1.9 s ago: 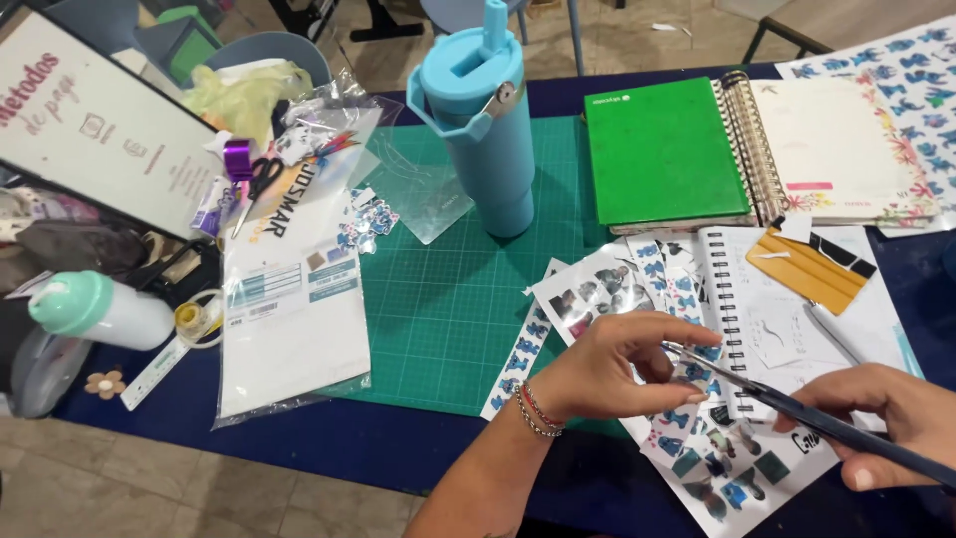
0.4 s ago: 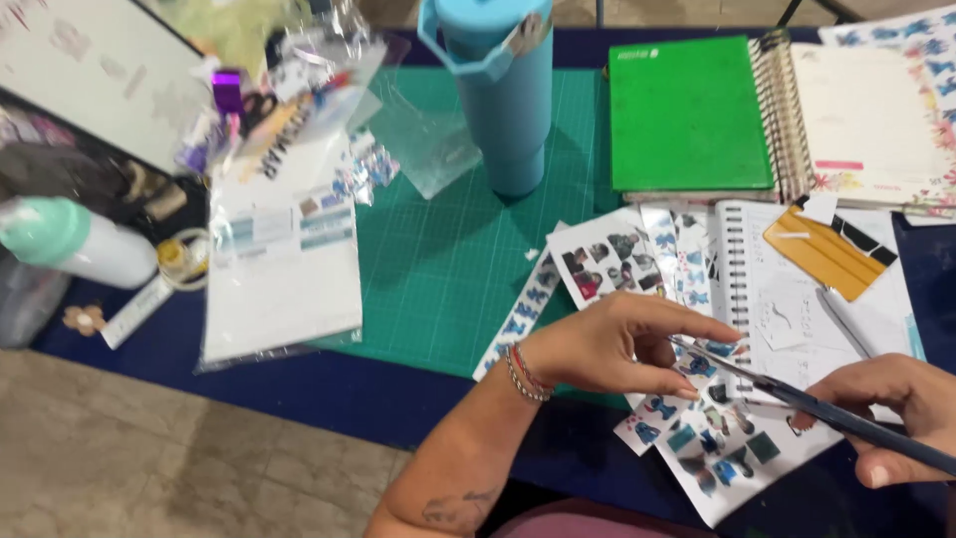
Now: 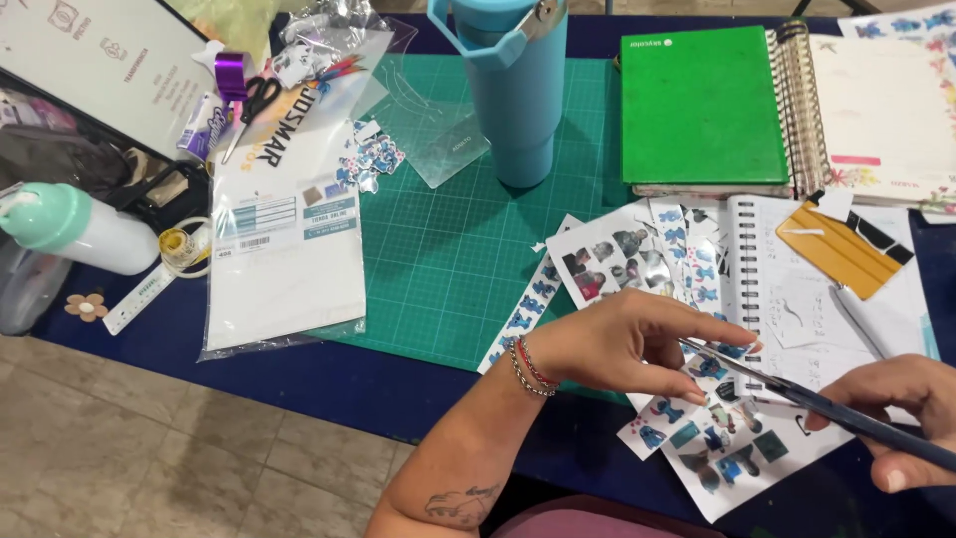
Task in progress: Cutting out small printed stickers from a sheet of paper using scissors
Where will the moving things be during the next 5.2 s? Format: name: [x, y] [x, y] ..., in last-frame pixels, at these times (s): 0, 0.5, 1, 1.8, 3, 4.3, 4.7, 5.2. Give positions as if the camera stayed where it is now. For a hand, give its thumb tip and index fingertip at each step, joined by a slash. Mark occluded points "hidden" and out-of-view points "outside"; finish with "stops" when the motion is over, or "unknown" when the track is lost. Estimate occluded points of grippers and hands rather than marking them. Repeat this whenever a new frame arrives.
dark blue-handled scissors: [799, 396] [809, 375] [793, 316] [759, 320] [747, 335] [750, 340] [748, 340] [745, 347]
small blue cartoon sticker: [705, 362] [690, 331] [679, 255] [671, 244] [715, 282] [708, 277] [701, 273] [700, 264]
left hand: [698, 402]/[749, 343] [688, 366]/[723, 305] [685, 275]/[683, 224] [674, 255]/[674, 234] [711, 284]/[691, 282] [704, 277]/[691, 268] [701, 276]/[691, 264] [699, 277]/[686, 255]
right hand: [882, 475]/[812, 431] [891, 459]/[829, 414] [773, 388]/[756, 341] [749, 402]/[724, 337] [736, 410]/[704, 334] [745, 407]/[711, 354] [747, 410]/[733, 396] [756, 417]/[704, 355]

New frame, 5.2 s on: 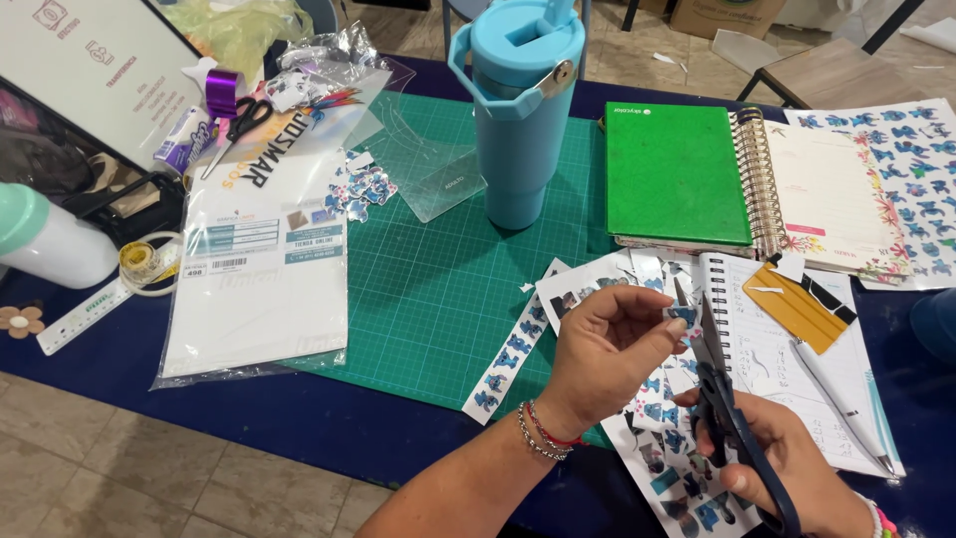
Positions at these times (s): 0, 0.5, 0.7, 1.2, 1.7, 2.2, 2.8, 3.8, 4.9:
small blue cartoon sticker: [683, 318] [685, 321] [684, 320] [685, 322] [682, 321] [685, 319] [687, 318] [686, 326] [696, 334]
left hand: [682, 330]/[671, 309] [684, 330]/[675, 309] [683, 330]/[674, 309] [684, 330]/[677, 310] [678, 325]/[678, 308] [684, 333]/[673, 313] [687, 334]/[673, 314] [675, 330]/[667, 319] [688, 341]/[672, 331]
right hand: [732, 465]/[679, 403] [731, 465]/[677, 401] [729, 465]/[676, 400] [729, 465]/[676, 400] [723, 460]/[682, 405] [719, 457]/[686, 405] [708, 450]/[690, 420] [722, 465]/[680, 403] [722, 458]/[681, 398]

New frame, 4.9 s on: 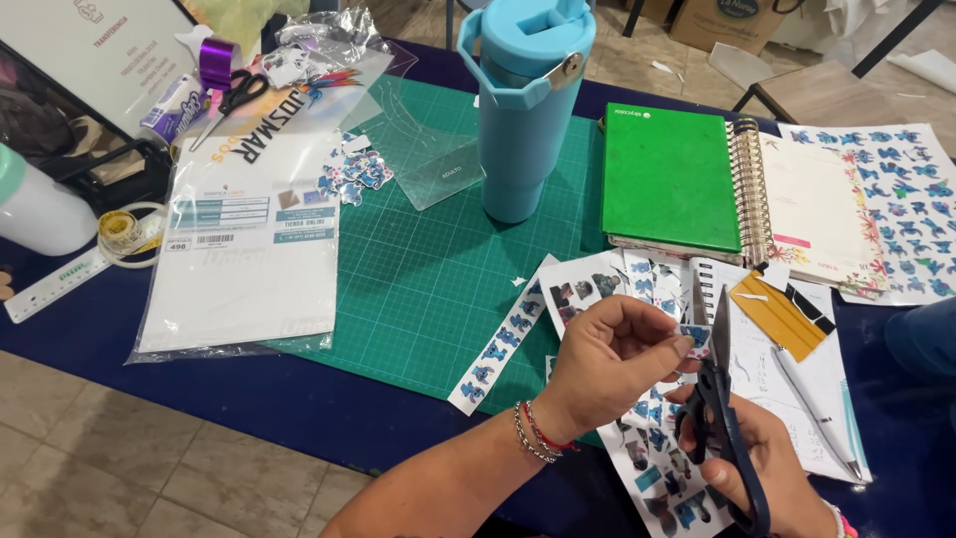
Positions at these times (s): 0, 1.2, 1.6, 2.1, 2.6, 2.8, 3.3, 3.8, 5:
dark blue-handled scissors: [715, 393] [720, 399] [723, 402] [720, 400] [737, 388] [737, 387] [713, 396] [706, 391] [707, 405]
small blue cartoon sticker: [695, 339] [687, 328] [684, 330] [684, 327] [677, 315] [670, 311] [670, 316] [684, 331] [677, 335]
left hand: [685, 345]/[670, 334] [677, 332]/[674, 321] [669, 332]/[671, 321] [672, 330]/[674, 320] [665, 317]/[670, 307] [670, 323]/[663, 292] [670, 330]/[661, 308] [687, 342]/[682, 318] [676, 337]/[670, 325]
right hand: [711, 462]/[672, 402] [721, 465]/[696, 423] [726, 470]/[698, 430] [722, 468]/[700, 431] [728, 448]/[706, 417] [733, 456]/[703, 415] [724, 470]/[670, 404] [702, 462]/[667, 394] [714, 478]/[676, 425]

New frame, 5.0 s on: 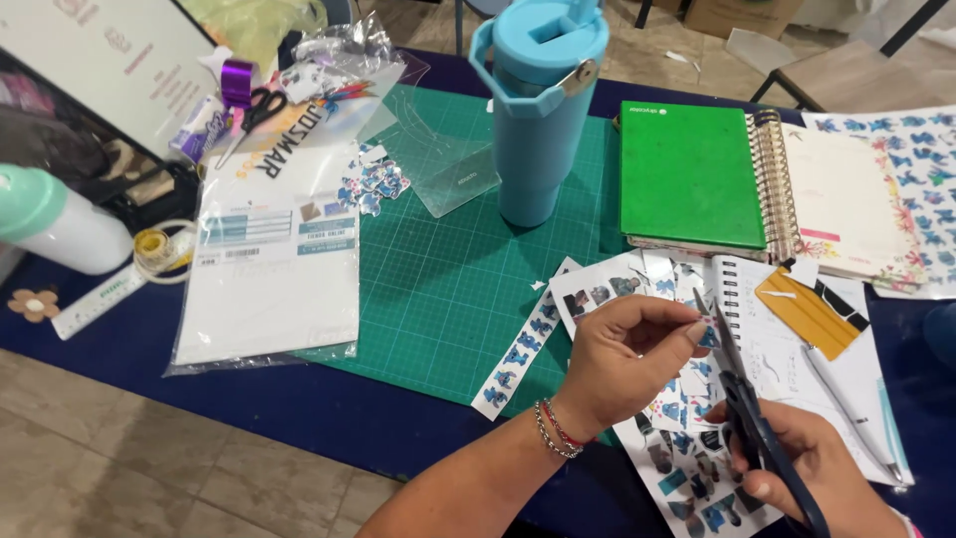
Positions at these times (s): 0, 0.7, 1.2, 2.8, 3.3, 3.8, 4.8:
dark blue-handled scissors: [739, 400] [741, 397] [736, 389] [745, 390] [755, 363] [763, 340] [783, 344]
small blue cartoon sticker: [705, 332] [714, 329] [717, 336] [707, 333] [546, 232] hidden hidden
left hand: [703, 334]/[697, 322] [706, 331]/[697, 321] [705, 337]/[700, 328] [698, 327]/[700, 318] [541, 228]/[538, 210] [347, 174]/[355, 180] [667, 395]/[668, 344]
right hand: [750, 475]/[708, 421] [743, 474]/[727, 454] [738, 460]/[694, 401] [750, 464]/[717, 418] unknown

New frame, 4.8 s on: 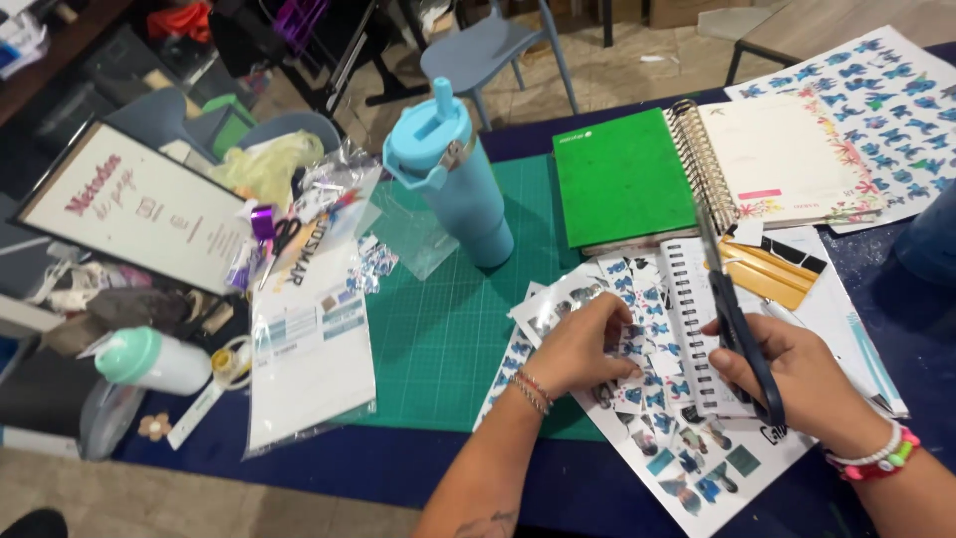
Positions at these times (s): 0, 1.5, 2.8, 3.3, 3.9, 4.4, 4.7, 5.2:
dark blue-handled scissors: [726, 302] [730, 377] [731, 370] [733, 357] [741, 352] [742, 356] [743, 362] [764, 373]
small blue cartoon sticker: hidden [635, 346] [631, 336] [624, 329] [613, 328] [616, 332] [615, 339] [625, 352]
left hand: [636, 375]/[625, 329] [637, 364]/[649, 329] [630, 353]/[641, 317] [630, 348]/[635, 304] [621, 353]/[624, 301] [622, 357]/[625, 303] [621, 366]/[628, 313] [626, 377]/[642, 332]
right hand: [714, 354]/[707, 339] [775, 431]/[732, 414] [766, 425]/[733, 412] [766, 413]/[735, 399] [771, 408]/[753, 399] [770, 415]/[745, 396] [773, 423]/[750, 405] [804, 439]/[776, 414]

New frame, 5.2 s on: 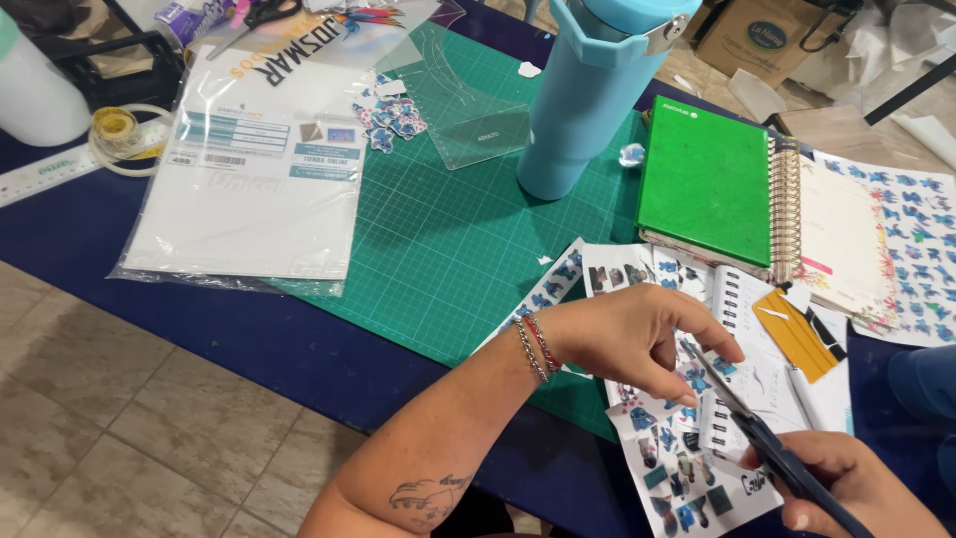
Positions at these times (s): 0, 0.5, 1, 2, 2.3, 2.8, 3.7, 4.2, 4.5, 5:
dark blue-handled scissors: [759, 433] [755, 381] [775, 363] [727, 392] stops
small blue cartoon sticker: [702, 374] [685, 343] [671, 318] [738, 328] [737, 332] [738, 323] stops
left hand: [691, 400]/[736, 363] [639, 367]/[664, 337] [665, 326]/[681, 316] [736, 333]/[727, 314] [737, 339]/[724, 322] [737, 332]/[739, 309] [740, 333]/[727, 321] [738, 327]/[730, 317] [736, 320]/[731, 312] [734, 320]/[727, 310]
right hand: [782, 508]/[742, 470] [747, 393]/[743, 431] [754, 415]/[739, 393] [719, 462]/[676, 389] [720, 461]/[678, 390] [723, 463]/[677, 405] [720, 465]/[682, 406] [717, 461]/[683, 404] [714, 462]/[685, 410] [717, 464]/[687, 414]

